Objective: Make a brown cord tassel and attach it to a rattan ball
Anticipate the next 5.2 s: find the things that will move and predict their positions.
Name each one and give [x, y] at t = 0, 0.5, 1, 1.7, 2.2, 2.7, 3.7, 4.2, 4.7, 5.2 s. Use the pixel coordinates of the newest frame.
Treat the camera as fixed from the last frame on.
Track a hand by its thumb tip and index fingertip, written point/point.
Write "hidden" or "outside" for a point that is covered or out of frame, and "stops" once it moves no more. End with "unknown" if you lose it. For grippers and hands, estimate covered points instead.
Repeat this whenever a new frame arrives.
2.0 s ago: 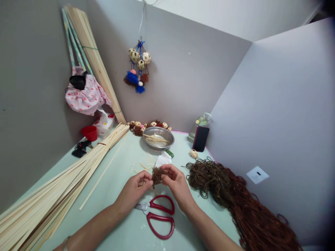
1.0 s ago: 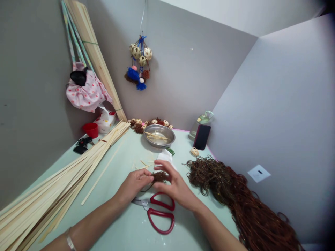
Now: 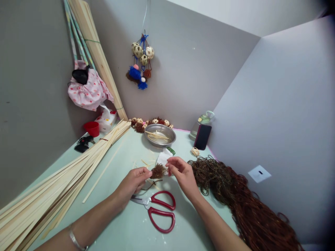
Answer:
brown cord tassel: [158, 172] [158, 176] [157, 179] [157, 175] [150, 169] [126, 150] [145, 168] [145, 165] stops
red-handled scissors: [156, 207] [156, 207] [156, 207] [156, 207] [156, 207] [156, 189] [162, 186] [161, 184] stops
left hand: [154, 170]/[148, 179] [157, 173]/[150, 181] [156, 172]/[149, 180] [144, 161]/[140, 171] [150, 173]/[149, 179] [129, 151]/[132, 158] [148, 172]/[145, 184] [146, 167]/[148, 176] [146, 167]/[144, 178] [147, 166]/[146, 176]
right hand: [165, 169]/[164, 163] [158, 177]/[157, 162] [152, 187]/[154, 161] [156, 175]/[157, 173] [157, 181]/[156, 174] [162, 197]/[155, 185] [155, 200]/[148, 180] [152, 190]/[147, 174] [153, 189]/[147, 181] [151, 187]/[147, 183]

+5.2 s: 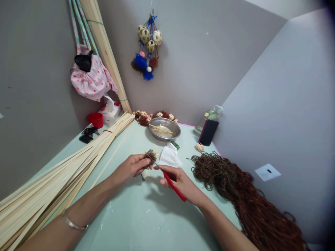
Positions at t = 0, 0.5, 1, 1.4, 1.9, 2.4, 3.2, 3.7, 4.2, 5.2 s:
brown cord tassel: [149, 157] [150, 158] [151, 163] [150, 164] [150, 166] [134, 150] [128, 142] [137, 146] [154, 164] [146, 163]
red-handled scissors: [166, 176] [168, 177] [167, 180] [167, 179] [168, 179] [171, 172] [152, 210] stops
left hand: [153, 159]/[152, 169] [152, 159]/[151, 170] [153, 160]/[154, 168] [154, 161]/[154, 169] [155, 165]/[151, 174] [138, 146]/[136, 156] [137, 148]/[138, 146] [145, 156]/[147, 154] [161, 176]/[163, 173] [146, 151]/[145, 147]
right hand: [157, 180]/[152, 176] [157, 181]/[153, 174] [157, 183]/[152, 177] [156, 183]/[156, 180] [158, 185]/[156, 181] [159, 175]/[159, 167] [147, 181]/[143, 181] outside outside [176, 160]/[176, 169]

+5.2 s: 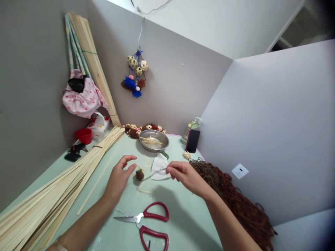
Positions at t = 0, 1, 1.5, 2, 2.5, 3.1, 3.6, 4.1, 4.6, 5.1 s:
brown cord tassel: [140, 174] [128, 198] [127, 199] hidden hidden hidden hidden hidden hidden hidden
woven rattan ball: [187, 155] [182, 151] [154, 156] [144, 158] [149, 155] [143, 161] [143, 165] [148, 161] [145, 162] [135, 159]
left hand: [139, 163]/[137, 159] [142, 163]/[144, 169] [142, 163]/[144, 164] [130, 162]/[131, 164] [130, 161]/[132, 160] [128, 163]/[131, 162] [134, 168]/[137, 168] [137, 166]/[138, 167] [140, 169]/[142, 169] [136, 161]/[128, 163]
right hand: [167, 168]/[167, 177] [178, 148]/[179, 147] [159, 152]/[151, 150] [146, 157]/[143, 150] [153, 150]/[148, 147] [145, 154]/[140, 158] [144, 155]/[141, 163] [149, 151]/[145, 160] [148, 154]/[140, 161] [141, 179]/[143, 184]

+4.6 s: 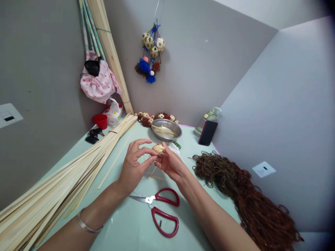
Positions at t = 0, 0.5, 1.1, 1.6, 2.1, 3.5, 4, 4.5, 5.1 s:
woven rattan ball: [159, 150] [149, 146] [154, 153] [156, 154] [156, 154] [157, 156] stops
short bamboo strip: [157, 178] [156, 177] [169, 176] [172, 174] [175, 168] hidden [164, 160] stops
left hand: [155, 155]/[157, 156] [151, 147]/[142, 149] [157, 156]/[153, 148] [159, 157]/[155, 150] [154, 152]/[152, 149] [159, 156]/[160, 151] [161, 158]/[160, 152] stops
right hand: [162, 142]/[154, 148] [154, 166]/[156, 170] [163, 163]/[164, 168] [164, 162]/[166, 167] [169, 155]/[168, 153] [172, 166]/[164, 163] stops

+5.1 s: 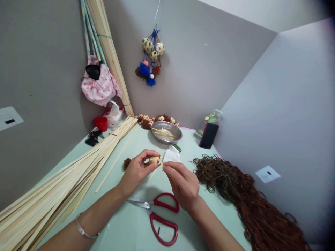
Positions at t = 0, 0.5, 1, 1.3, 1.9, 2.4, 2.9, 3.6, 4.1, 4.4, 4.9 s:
short bamboo strip: [162, 165] [162, 164] [163, 163] [163, 163] [162, 162] [165, 163] [169, 178] [169, 178] [173, 176] [175, 177] [175, 178]
left hand: [159, 163]/[160, 156] [159, 162]/[160, 156] [158, 162]/[160, 156] [158, 162]/[159, 156] [158, 163]/[160, 158] [158, 163]/[160, 158] [156, 161]/[158, 156] [158, 164]/[159, 158] [160, 167]/[162, 162] [160, 168]/[164, 163] [161, 169]/[162, 160]
right hand: [170, 171]/[162, 169] [170, 169]/[162, 168] [172, 169]/[165, 168] [172, 169]/[165, 168] [170, 169]/[163, 168] [172, 165]/[169, 163] [165, 165]/[164, 169] [163, 169]/[158, 168] [164, 168]/[162, 168] [163, 166]/[163, 169] [162, 166]/[165, 171]

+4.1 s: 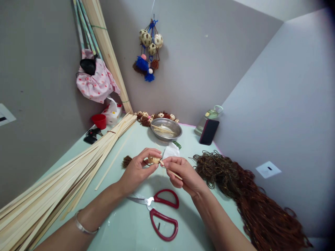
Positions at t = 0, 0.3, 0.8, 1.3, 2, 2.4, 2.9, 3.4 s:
brown cord tassel: [127, 162] [127, 162] [127, 162] [127, 162] [127, 162] [133, 166] [140, 171] [148, 163]
woven rattan ball: [154, 160] [154, 161] [154, 162] [156, 163] [155, 165] [150, 156] [163, 159] [171, 154]
left hand: [159, 164]/[162, 159] [159, 165]/[163, 160] [160, 165]/[161, 157] [162, 166]/[161, 158] [157, 156]/[157, 159] [148, 148]/[149, 151] [152, 151]/[151, 155] [144, 146]/[144, 148]
right hand: [163, 165]/[161, 165] [162, 163]/[162, 166] [161, 163]/[164, 168] [163, 166]/[166, 167] [162, 166]/[163, 165] [165, 161]/[166, 160] [163, 162]/[166, 158] [169, 159]/[174, 153]

